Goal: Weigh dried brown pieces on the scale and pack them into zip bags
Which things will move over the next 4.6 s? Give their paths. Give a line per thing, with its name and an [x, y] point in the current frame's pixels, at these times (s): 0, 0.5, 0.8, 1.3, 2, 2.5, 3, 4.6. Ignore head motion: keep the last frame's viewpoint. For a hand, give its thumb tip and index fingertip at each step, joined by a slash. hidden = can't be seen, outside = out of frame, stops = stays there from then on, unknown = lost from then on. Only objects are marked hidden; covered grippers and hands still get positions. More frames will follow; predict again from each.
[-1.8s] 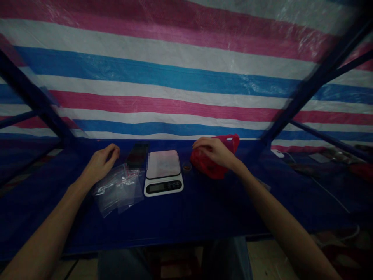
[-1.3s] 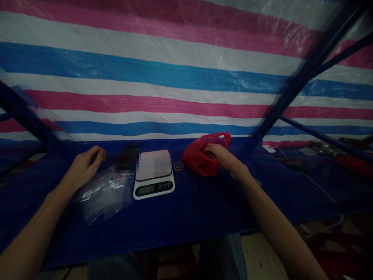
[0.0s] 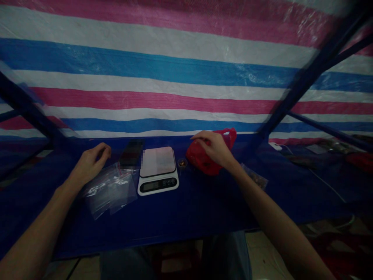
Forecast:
left hand: [111, 151]/[110, 155] [110, 151]/[108, 155] [110, 150]/[108, 155] [110, 150]/[108, 155] [109, 150]/[107, 155] [110, 151]/[108, 156] [106, 149]/[105, 155] [100, 148]/[104, 150]
right hand: [200, 141]/[192, 141] [210, 153]/[204, 149] [213, 147]/[208, 148] [186, 154]/[183, 159] [211, 152]/[205, 149] [205, 154]/[201, 151] [206, 150]/[205, 150] [207, 157]/[202, 154]

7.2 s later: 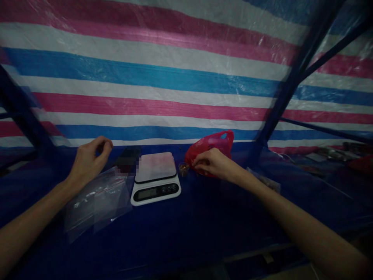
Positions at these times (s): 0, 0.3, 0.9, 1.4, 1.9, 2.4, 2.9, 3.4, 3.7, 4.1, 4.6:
left hand: [110, 144]/[111, 148] [108, 143]/[110, 148] [107, 143]/[108, 148] [109, 144]/[110, 150] [109, 145]/[110, 151] [110, 147]/[111, 152] [108, 146]/[109, 151] [108, 146]/[108, 152] [109, 147]/[109, 152] [106, 145]/[106, 150] [104, 144]/[103, 149]
right hand: [195, 165]/[192, 168] [197, 174]/[195, 178] [209, 143]/[204, 143] [209, 156]/[204, 158] [208, 153]/[204, 155] [208, 156]/[203, 160] [208, 151]/[205, 154] [208, 153]/[205, 156] [207, 153]/[204, 156] [210, 147]/[207, 149] [208, 148]/[207, 149]

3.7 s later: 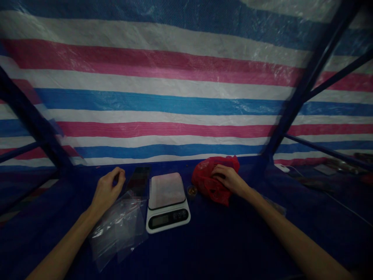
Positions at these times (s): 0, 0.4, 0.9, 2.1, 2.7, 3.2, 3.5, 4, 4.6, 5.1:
right hand: [214, 175]/[211, 178] [217, 170]/[213, 172] [215, 171]/[214, 172] [216, 172]/[213, 174] [195, 182]/[196, 188] [197, 182]/[187, 185] [211, 196]/[208, 203] [211, 201]/[209, 206] [209, 167]/[204, 167] [208, 188]/[192, 185]

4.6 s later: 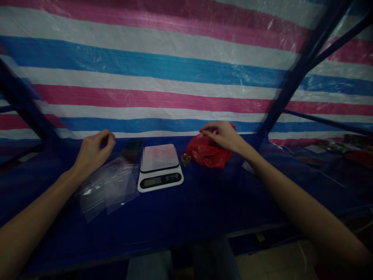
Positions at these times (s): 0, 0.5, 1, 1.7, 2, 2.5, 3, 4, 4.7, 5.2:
small metal cup: [186, 159] [186, 159] [186, 159] [186, 159] [186, 159] [186, 159] [184, 160] [185, 160] [161, 157] [161, 157]
left hand: [114, 138]/[113, 143] [116, 140]/[116, 144] [113, 138]/[113, 143] [113, 139]/[113, 144] [114, 139]/[114, 144] [117, 137]/[116, 144] [132, 147]/[130, 154] [126, 145]/[126, 151] stops
right hand: [203, 133]/[199, 135] [202, 153]/[186, 150] [203, 155]/[186, 148] [197, 156]/[184, 145] [199, 148]/[194, 132] [193, 150]/[188, 145] [191, 159]/[179, 158] [186, 165]/[178, 147] [178, 146]/[176, 124] [191, 148]/[185, 140]

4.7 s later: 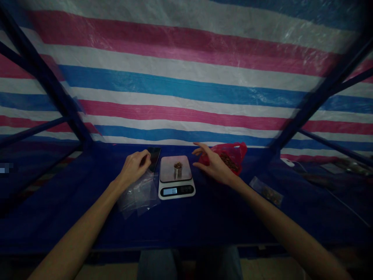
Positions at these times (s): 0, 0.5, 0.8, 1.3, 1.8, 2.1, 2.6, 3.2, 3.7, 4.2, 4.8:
empty clear zip bag: hidden hidden [146, 192] [145, 188] [163, 174] [173, 175] hidden hidden hidden [141, 193] [141, 193]
left hand: [149, 158]/[149, 161] [149, 158]/[148, 162] [146, 157]/[144, 159] [144, 182]/[143, 165] [159, 179]/[164, 165] [173, 181]/[178, 166] [169, 196]/[176, 190] [163, 204]/[172, 199] [167, 214]/[180, 208] [141, 170]/[147, 161] [144, 153]/[147, 149]
right hand: [194, 164]/[193, 144] [205, 166]/[200, 159] [207, 165]/[203, 157] [208, 164]/[202, 158] [190, 181]/[184, 171] [181, 181]/[177, 178] [174, 201]/[167, 196] [168, 218]/[163, 211] [168, 226]/[168, 223] [199, 175]/[188, 171] [189, 137]/[196, 136]

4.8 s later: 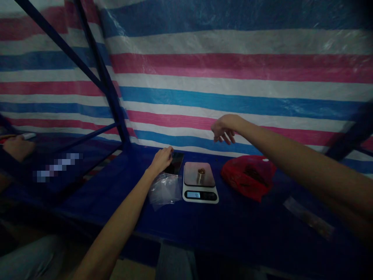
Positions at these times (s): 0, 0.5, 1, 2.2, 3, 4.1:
left hand: [170, 156]/[173, 152] [172, 156]/[175, 153] [181, 159]/[184, 156] [179, 164]/[181, 158] stops
right hand: [214, 144]/[221, 144] [185, 120]/[184, 113] [264, 180]/[261, 185] [245, 171]/[240, 173] [246, 173]/[242, 177] [199, 171]/[198, 167]

